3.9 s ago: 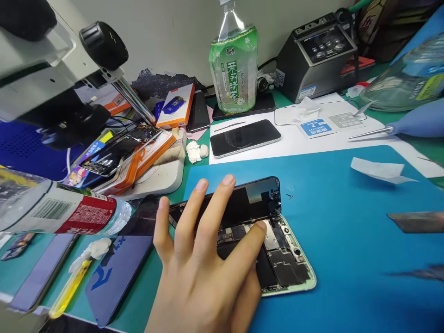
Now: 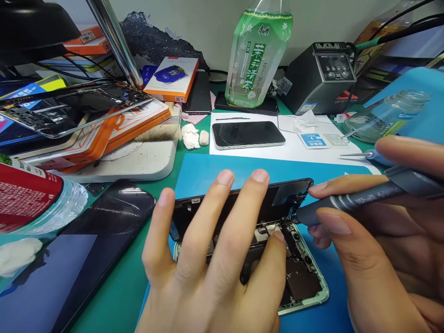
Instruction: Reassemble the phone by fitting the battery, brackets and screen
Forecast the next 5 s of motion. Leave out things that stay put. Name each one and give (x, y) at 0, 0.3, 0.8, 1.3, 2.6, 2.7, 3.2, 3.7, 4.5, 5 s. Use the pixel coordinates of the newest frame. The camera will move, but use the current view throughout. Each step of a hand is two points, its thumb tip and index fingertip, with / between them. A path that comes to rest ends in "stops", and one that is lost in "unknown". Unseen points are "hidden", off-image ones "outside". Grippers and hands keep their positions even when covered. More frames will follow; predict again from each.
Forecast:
light green smartphone with black screen: (258, 254) (256, 252) (254, 249) (237, 234) (203, 226) (203, 226) (203, 226) (203, 226) (223, 221) (225, 222)
gray precision screwdriver: (368, 194) (437, 205) hidden hidden hidden hidden hidden outside outside outside
left hand: (258, 254)/(277, 236) (250, 258)/(276, 239) (265, 259)/(276, 242) (238, 239)/(263, 182) outside/(406, 276) (443, 321)/(413, 287) (324, 154)/(305, 139) (356, 152)/(330, 140) (263, 305)/(299, 259) unknown

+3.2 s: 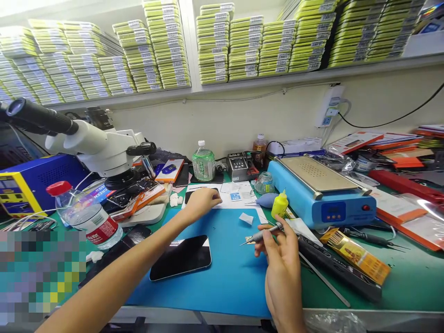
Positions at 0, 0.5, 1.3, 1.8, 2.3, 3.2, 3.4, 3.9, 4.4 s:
light green smartphone with black screen: (181, 257) (181, 257) (191, 254) (190, 252) (189, 250) (208, 244) (208, 248) (199, 232) (201, 230)
gray precision screwdriver: (263, 235) (260, 238) (244, 245) stops
left hand: (223, 203)/(220, 196) (225, 201)/(222, 197) (184, 269)/(186, 235) unknown
right hand: (265, 225)/(274, 214) (263, 224)/(272, 212) (207, 243)/(205, 243) unknown

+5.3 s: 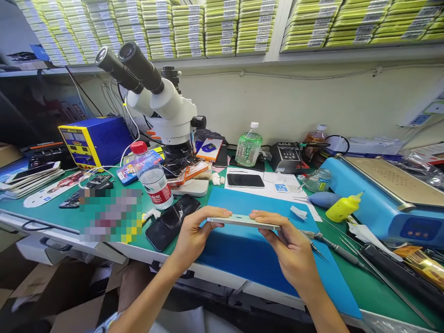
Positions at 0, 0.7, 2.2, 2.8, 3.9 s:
light green smartphone with black screen: (241, 221) (242, 221) (235, 234) stops
left hand: (222, 216)/(229, 218) (223, 218)/(229, 218) (220, 234)/(223, 225) (226, 239)/(228, 235) (217, 236)/(214, 232)
right hand: (261, 226)/(255, 222) (261, 227)/(254, 222) (245, 238)/(240, 232) (244, 243)/(238, 240) (247, 240)/(243, 237)

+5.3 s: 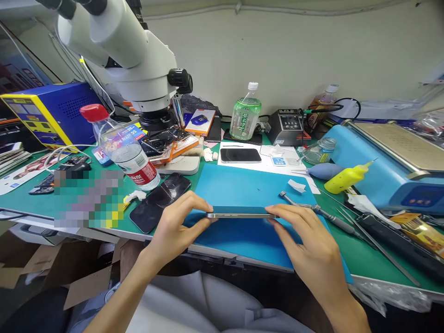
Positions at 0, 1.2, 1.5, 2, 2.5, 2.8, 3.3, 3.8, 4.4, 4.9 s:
light green smartphone with black screen: (240, 213) (239, 214) (238, 214) (238, 215) (236, 218) (234, 219) (235, 217) (235, 221) (233, 215) (225, 210)
left hand: (210, 213)/(211, 213) (203, 210)/(206, 201) (203, 208)/(207, 204) (202, 208)/(205, 208) (198, 212)/(215, 205) (205, 220)/(216, 207) (203, 206)/(214, 194) (248, 221)/(232, 193) (223, 233)/(245, 207) (220, 223)/(228, 209)
right hand: (274, 220)/(269, 211) (271, 223)/(272, 219) (268, 225)/(265, 219) (267, 224)/(264, 217) (265, 225)/(259, 215) (258, 233)/(258, 221) (246, 244)/(252, 207) (279, 236)/(259, 232) (314, 212)/(287, 213) (305, 211)/(285, 223)

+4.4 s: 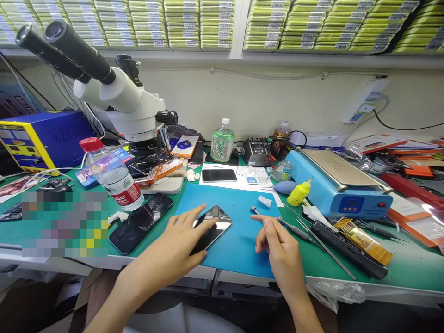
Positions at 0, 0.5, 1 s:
left hand: (198, 247)/(218, 220) (197, 237)/(204, 223) (191, 226)/(200, 222)
right hand: (265, 218)/(251, 222) (260, 218)/(250, 232) (259, 219)/(246, 220)

